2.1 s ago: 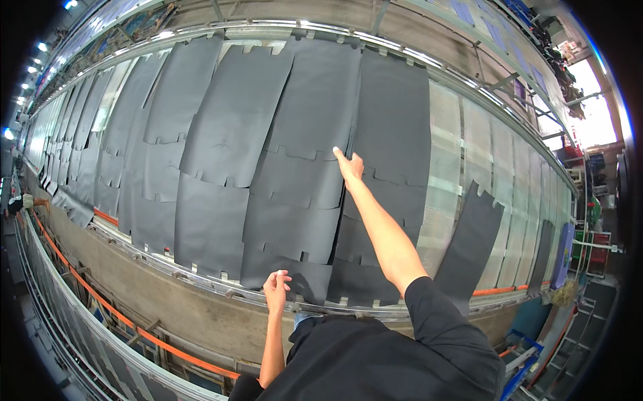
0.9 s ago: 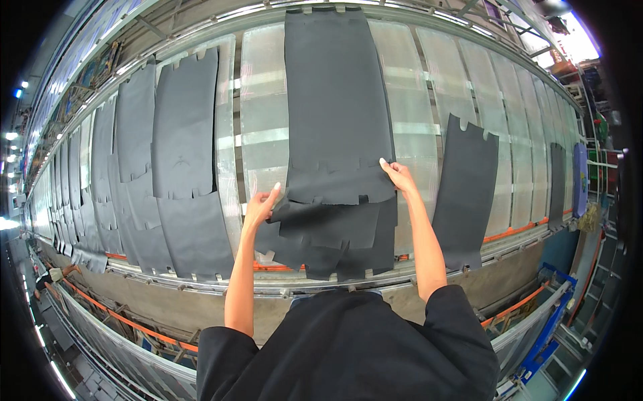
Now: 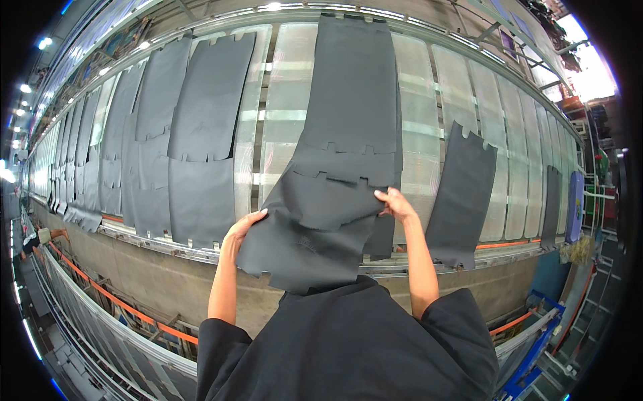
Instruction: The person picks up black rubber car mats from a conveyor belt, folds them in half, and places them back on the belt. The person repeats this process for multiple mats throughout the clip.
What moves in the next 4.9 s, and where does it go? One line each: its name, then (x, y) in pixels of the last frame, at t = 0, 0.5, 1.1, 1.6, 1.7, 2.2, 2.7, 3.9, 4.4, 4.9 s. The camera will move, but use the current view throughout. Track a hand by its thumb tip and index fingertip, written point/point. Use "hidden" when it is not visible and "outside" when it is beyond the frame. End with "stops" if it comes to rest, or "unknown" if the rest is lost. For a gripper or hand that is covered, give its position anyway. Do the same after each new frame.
bunch of black rubber mats: (327, 206) (333, 198) (325, 206) (325, 206) (324, 208) (330, 188) (330, 197) (329, 199) (329, 198) (324, 204)
left hand: (266, 210)/(272, 218) (275, 251)/(271, 248) (297, 253)/(294, 254) (298, 266)/(283, 266) (296, 265)/(277, 263) (292, 255)/(290, 253) (288, 266)/(275, 266) (262, 228)/(251, 224) (270, 217)/(261, 218) (275, 214)/(278, 205)
right hand: (375, 190)/(378, 194) (370, 204)/(377, 208) (355, 234)/(361, 234) (378, 191)/(377, 179) (376, 193)/(376, 188) (342, 246)/(343, 227) (354, 212)/(352, 202) (355, 240)/(364, 236) (346, 236)/(350, 237) (367, 214)/(365, 206)

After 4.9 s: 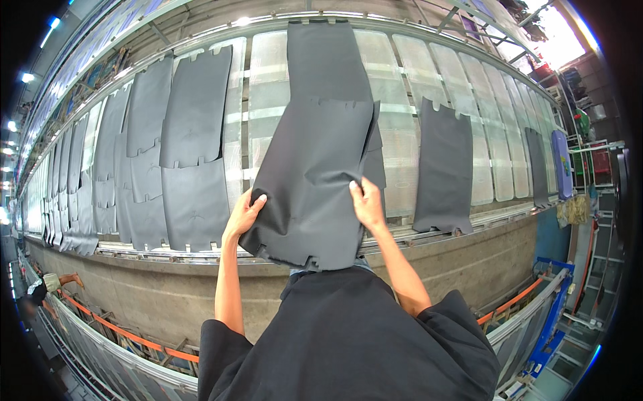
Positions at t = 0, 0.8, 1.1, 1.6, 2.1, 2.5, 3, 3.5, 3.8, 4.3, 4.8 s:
bunch of black rubber mats: (311, 180) (339, 178) (342, 179) (342, 174) (345, 141) (406, 182) (451, 167) (436, 170) (445, 164) stops
bunch of black rubber mats: (327, 65) (327, 65) (327, 65) (327, 65) (327, 65) (327, 65) (327, 65) (327, 65) (327, 65) (327, 65) (335, 83)
left hand: (266, 197)/(268, 190) (308, 218)/(311, 220) (316, 204)/(309, 206) (311, 181)/(308, 179) (306, 159)/(304, 151) (375, 168)/(374, 161) (426, 162)/(420, 158) (410, 166)/(399, 165) (407, 163)/(396, 160) (282, 142)/(288, 144) (300, 113)/(299, 117)
right hand: (353, 182)/(350, 177) (376, 221)/(373, 222) (374, 212)/(378, 205) (373, 191)/(374, 186) (380, 163)/(385, 159) (433, 194)/(432, 191) (473, 178)/(473, 176) (456, 180)/(456, 179) (467, 175)/(476, 170) (386, 144)/(378, 147) (365, 109)/(368, 112)

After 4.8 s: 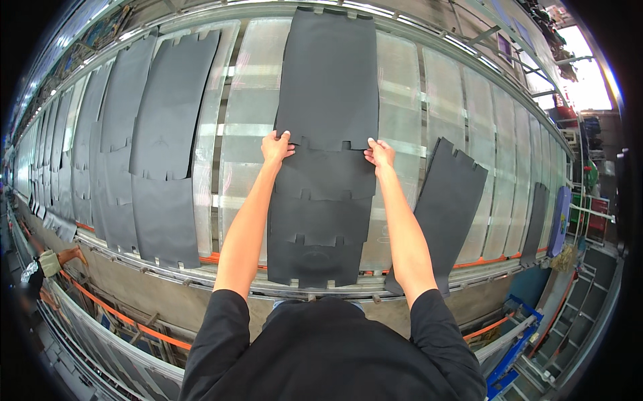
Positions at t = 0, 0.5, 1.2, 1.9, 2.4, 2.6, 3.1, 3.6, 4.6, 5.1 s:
bunch of black rubber mats: (325, 145) (326, 145) (327, 146) (324, 168) (323, 168) (323, 168) (317, 201) (318, 197) (463, 232) (438, 220)
left hand: (288, 132)/(287, 135) (285, 185)/(273, 184) (281, 179)/(277, 176) (275, 228)/(267, 229) (276, 216)/(272, 216) (277, 217)/(273, 214) (272, 265)/(271, 263) (274, 256)/(269, 254) (406, 266)/(408, 251) (386, 259)/(377, 253)
right hand: (369, 138)/(371, 141) (369, 187)/(374, 189) (372, 189)/(372, 195) (363, 236)/(364, 243) (359, 226)/(364, 233) (360, 220)/(365, 220) (351, 267)/(357, 270) (348, 259)/(362, 256) (471, 279)/(470, 273) (438, 272)/(442, 270)

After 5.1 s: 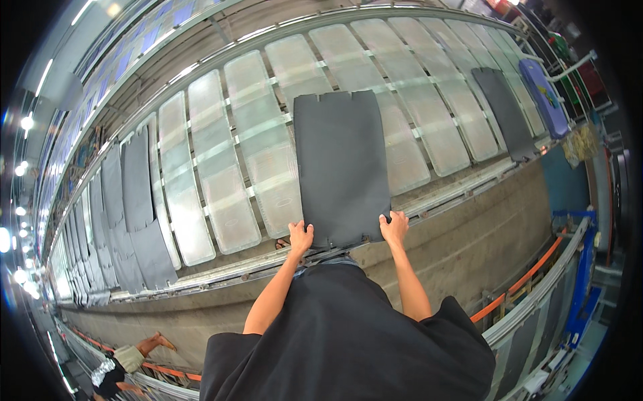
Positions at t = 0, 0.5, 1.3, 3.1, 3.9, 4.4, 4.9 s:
black rubber mat: (153, 256) (153, 256) (153, 256) (162, 231) (149, 222) (133, 190) (154, 186)
left hand: (311, 225)/(305, 224) (285, 245)/(284, 243) (214, 336)/(217, 332) (155, 277)/(154, 278) (134, 262)/(134, 261) (114, 219)/(117, 222) (136, 209)/(136, 208)
right hand: (382, 217)/(390, 213) (352, 208)/(356, 200) (203, 289)/(207, 288) (191, 274)/(196, 273) (181, 264)/(185, 260) (147, 204)/(151, 201) (164, 197)/(169, 192)

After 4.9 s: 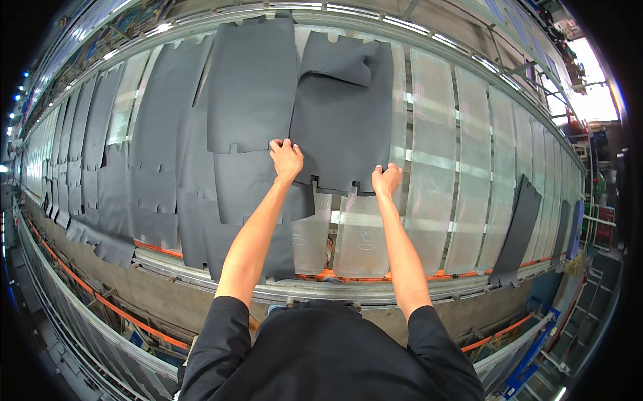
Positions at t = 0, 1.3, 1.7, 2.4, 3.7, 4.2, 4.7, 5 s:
black rubber mat: (340, 130) (360, 188) stops
pair of black rubber mats: (253, 115) (253, 115) (254, 121) (230, 112) (355, 163) (355, 160) (344, 158) (349, 171)
left hand: (296, 147)/(290, 145) (243, 208)/(230, 208) (222, 159)/(220, 164) (197, 108)/(194, 130) (302, 214)/(301, 218) (314, 199)/(309, 209) (312, 194)/(303, 201) (320, 223)/(322, 225)
right hand: (379, 168)/(389, 166) (400, 250)/(412, 246) (384, 245)/(394, 238) (358, 211)/(358, 209) (409, 179)/(401, 178) (397, 211)/(398, 207) (404, 195)/(410, 196) (397, 214)/(376, 226)

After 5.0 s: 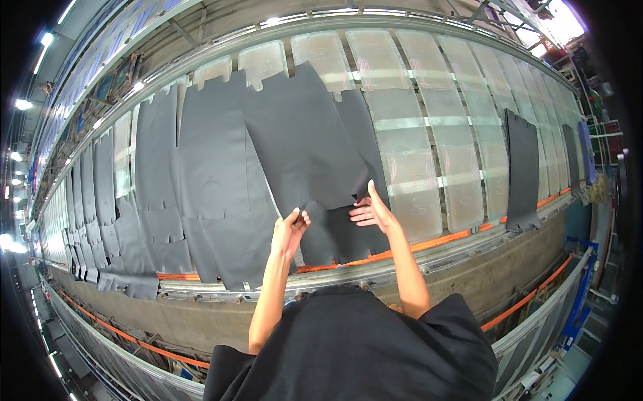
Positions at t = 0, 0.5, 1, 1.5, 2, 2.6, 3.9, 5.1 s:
pair of black rubber mats: (309, 155) (339, 176) (335, 178) (335, 178) (335, 178) (335, 178) (335, 178) hidden
black rubber mat: (216, 148) (216, 148) (216, 148) (217, 143) (245, 191) (240, 208) (237, 170) (331, 181)
left hand: (298, 209)/(301, 211) (322, 253)/(320, 250) (244, 232)/(252, 233) (233, 189)/(238, 194) (279, 253)/(291, 254) (230, 266)/(226, 273) (168, 193)/(168, 172) (278, 241)/(282, 246)
right hand: (371, 182)/(360, 202) (384, 223)/(390, 220) (394, 223)/(405, 216) (354, 232)/(358, 228) (290, 229)/(296, 223) (290, 245)/(300, 245) (298, 182)/(305, 166) (394, 221)/(401, 210)

